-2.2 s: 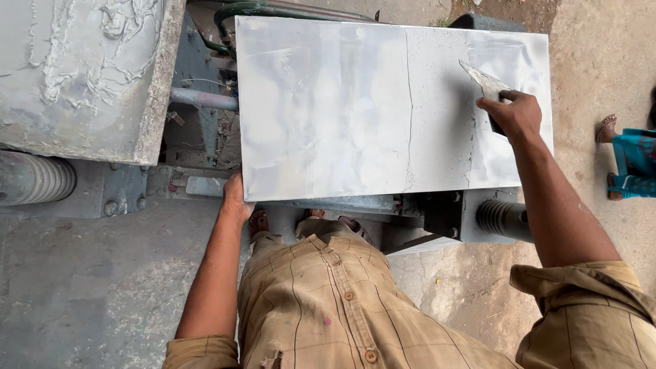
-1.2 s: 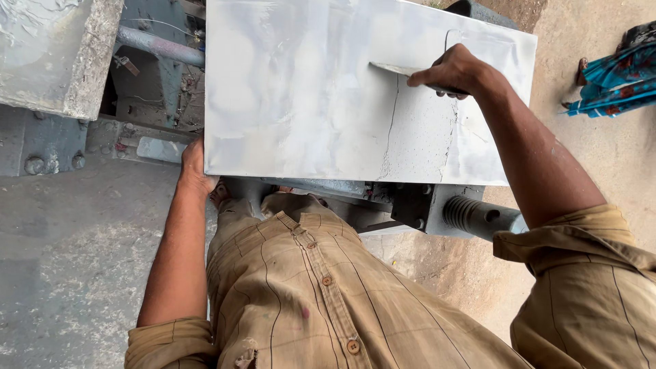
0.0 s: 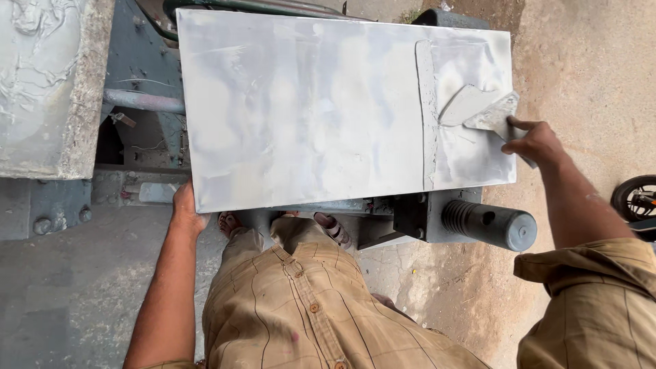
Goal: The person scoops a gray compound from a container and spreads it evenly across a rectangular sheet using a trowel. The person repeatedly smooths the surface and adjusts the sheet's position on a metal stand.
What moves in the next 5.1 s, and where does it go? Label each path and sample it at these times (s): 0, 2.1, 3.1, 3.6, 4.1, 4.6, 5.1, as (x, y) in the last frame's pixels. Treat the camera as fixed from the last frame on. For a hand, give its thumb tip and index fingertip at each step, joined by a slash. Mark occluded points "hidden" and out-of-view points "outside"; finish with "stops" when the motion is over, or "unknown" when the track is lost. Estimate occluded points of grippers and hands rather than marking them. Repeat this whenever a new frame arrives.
rectangular gray metal sheet: (351, 111) (335, 97) (338, 95) (335, 95) stops
metal trowel: (498, 118) hidden (463, 104) (457, 88) (450, 43) (439, 125) (409, 200)
left hand: (199, 163)/(212, 166) (153, 101)/(170, 88) (153, 118)/(172, 100) (153, 120)/(172, 97) (153, 119)/(170, 96) stops

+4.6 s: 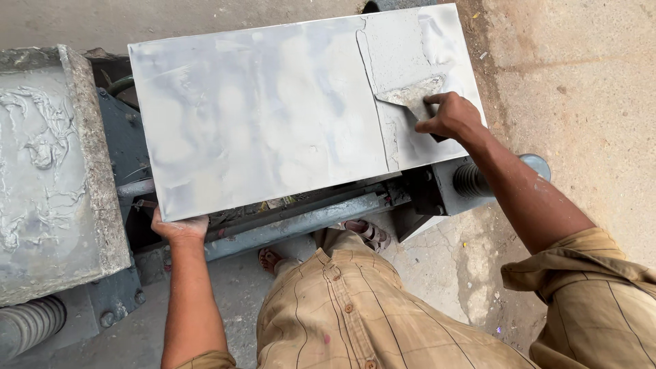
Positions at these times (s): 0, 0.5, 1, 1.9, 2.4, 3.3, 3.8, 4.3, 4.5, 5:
rectangular gray metal sheet: (308, 109) (306, 111) (299, 119) (312, 109) (302, 96) (287, 100) (283, 99) (281, 97) (283, 98) (286, 99)
metal trowel: (416, 99) (415, 180) (478, 126) (488, 62) (461, 0) outside (375, 62) (413, 161) (419, 136) (382, 62)
left hand: (160, 197)/(170, 173) (159, 194)/(172, 173) (159, 193)/(171, 170) (152, 205)/(161, 182) (155, 205)/(160, 178) (156, 211)/(165, 179) (154, 209)/(167, 178) (157, 210)/(168, 180) (156, 210)/(166, 180) (152, 208)/(163, 178)
right hand: (419, 130)/(429, 104) (413, 217)/(427, 181) (467, 164)/(481, 129) (464, 85)/(469, 84) (452, 36)/(475, 12) (349, 1)/outside (386, 68)/(410, 62) (424, 168)/(432, 151) (430, 160)/(426, 131) (418, 72)/(386, 55)

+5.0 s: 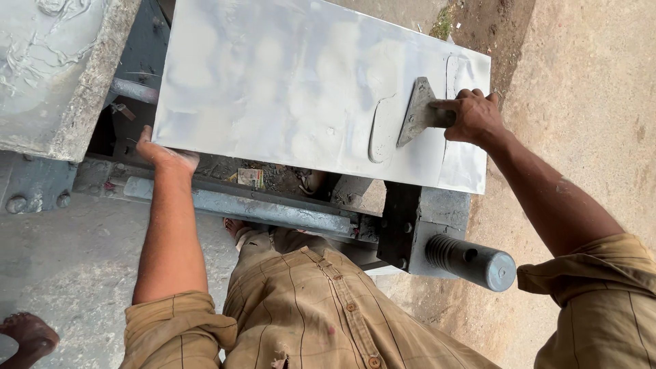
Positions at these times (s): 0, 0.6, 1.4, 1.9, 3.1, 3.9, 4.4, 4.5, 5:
metal trowel: (422, 112) (435, 55) (378, 210) (447, 210) (415, 39) (377, 145) (410, 211) (437, 195) (482, 121)
left hand: (140, 119)/(168, 98) (139, 118)/(168, 101) (148, 120)/(175, 100) (141, 124)/(174, 104) (184, 126)/(202, 100) (183, 133)/(203, 110) (190, 133)/(210, 111) stops
right hand: (448, 137)/(428, 108) (443, 79)/(440, 54) (383, 223)/(397, 213) (465, 232)/(450, 229) (415, 57)/(421, 50) (384, 161)/(396, 159) (422, 233)/(433, 218) (452, 217)/(458, 205) (482, 148)/(493, 128)

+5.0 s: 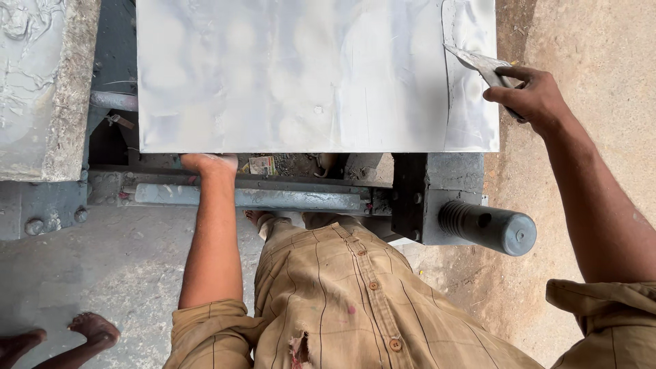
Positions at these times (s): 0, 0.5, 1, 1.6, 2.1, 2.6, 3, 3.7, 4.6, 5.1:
rectangular gray metal sheet: (318, 62) (324, 64) (324, 65) (312, 61) (302, 69) (298, 71) (300, 68) (316, 63) (306, 70) (302, 75)
metal trowel: (484, 68) (387, 34) (374, 121) (391, 93) (371, 2) (374, 138) (392, 185) (516, 52) (464, 24) outside
right hand: (486, 99)/(499, 74) (414, 67)/(400, 28) (380, 165)/(389, 124) (387, 128)/(409, 97) (379, 14)/(402, 13) (386, 155)/(402, 154) (412, 205)/(420, 196) (545, 94)/(527, 53) (500, 45)/(475, 17) (543, 5)/outside

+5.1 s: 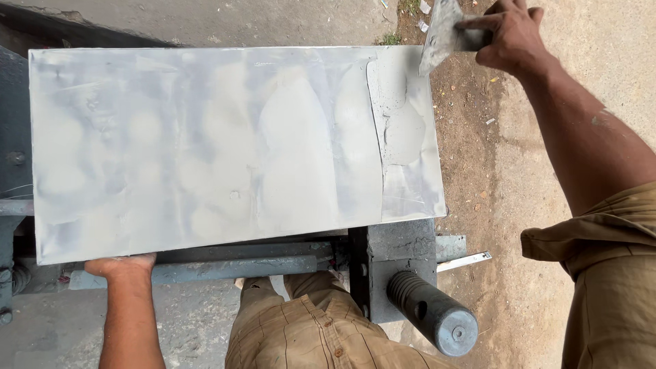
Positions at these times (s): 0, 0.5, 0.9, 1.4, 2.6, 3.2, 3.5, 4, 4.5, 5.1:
metal trowel: (445, 33) (493, 41) (481, 35) (456, 96) (431, 67) (420, 120) (466, 98) (406, 150) (433, 219) (483, 172)
left hand: (86, 235)/(103, 198) (85, 242)/(105, 202) (80, 244)/(100, 205) (84, 239)/(104, 204) (83, 239)/(102, 201) (87, 238)/(104, 201) (89, 238)/(107, 200) (96, 232)/(114, 196) (94, 230)/(118, 190) (129, 184)/(151, 150)
right hand: (476, 59)/(459, 27) (453, 55)/(498, 42) (430, 48)/(477, 44) (431, 104)/(462, 103) (472, 81)/(439, 63) (456, 141)/(428, 123) (487, 133)/(475, 98) (403, 176)/(421, 166) (424, 260)/(445, 224) (476, 211)/(490, 176)

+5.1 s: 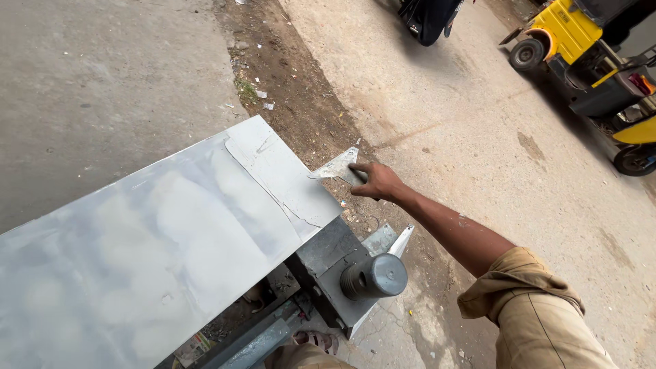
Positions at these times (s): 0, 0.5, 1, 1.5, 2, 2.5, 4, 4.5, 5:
rectangular gray metal sheet: (138, 272) (144, 276) (136, 277) (146, 266) (155, 263) (157, 262) (148, 258) (132, 261) (129, 264)
metal trowel: (342, 167) (204, 162) (248, 136) (295, 190) (364, 215) (317, 186) (216, 163) (294, 237) (327, 191)
left hand: (43, 368)/(56, 323) outside outside outside outside outside outside/(81, 357) outside/(93, 355) outside/(96, 355)
right hand: (355, 193)/(350, 167) (231, 174)/(216, 152) (261, 145)/(265, 134) (309, 201)/(312, 188) (376, 225)/(379, 211) (350, 198)/(327, 180) (228, 168)/(246, 159) (311, 247)/(318, 231) (352, 209)/(350, 190)

